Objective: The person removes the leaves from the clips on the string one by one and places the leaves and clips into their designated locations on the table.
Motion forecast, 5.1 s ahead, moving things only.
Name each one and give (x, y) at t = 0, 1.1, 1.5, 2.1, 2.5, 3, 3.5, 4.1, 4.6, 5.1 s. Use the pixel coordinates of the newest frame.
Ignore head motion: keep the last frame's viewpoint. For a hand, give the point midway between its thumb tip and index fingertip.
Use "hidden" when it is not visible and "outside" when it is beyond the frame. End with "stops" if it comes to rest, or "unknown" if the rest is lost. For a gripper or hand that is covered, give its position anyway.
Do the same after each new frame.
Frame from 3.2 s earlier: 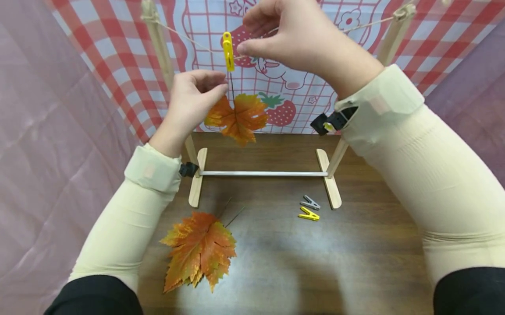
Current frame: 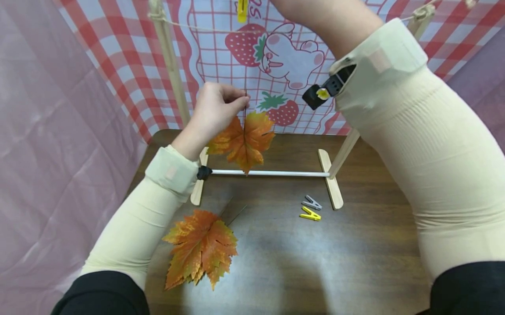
orange maple leaf: hidden (229, 171) (223, 183) (221, 204) (221, 217) (222, 230) (220, 245) (220, 256) (222, 260) (224, 262)
yellow clothespin: hidden hidden (285, 80) (293, 130) (297, 154) (297, 178) (299, 202) (301, 221) (302, 229) (304, 231)

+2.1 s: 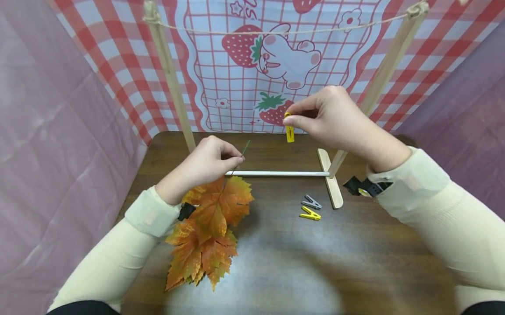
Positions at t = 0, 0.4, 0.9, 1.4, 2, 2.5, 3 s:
orange maple leaf: (219, 205) (220, 217) (221, 231) (219, 246) (219, 256) (221, 261) (223, 263)
yellow clothespin: (290, 129) (294, 154) (295, 178) (298, 201) (300, 221) (302, 229) (303, 231)
left hand: (249, 161) (253, 175) (256, 192) (258, 208) (259, 226) (259, 230) (259, 231)
right hand: (289, 120) (292, 147) (292, 173) (296, 198) (299, 218) (299, 224) (300, 227)

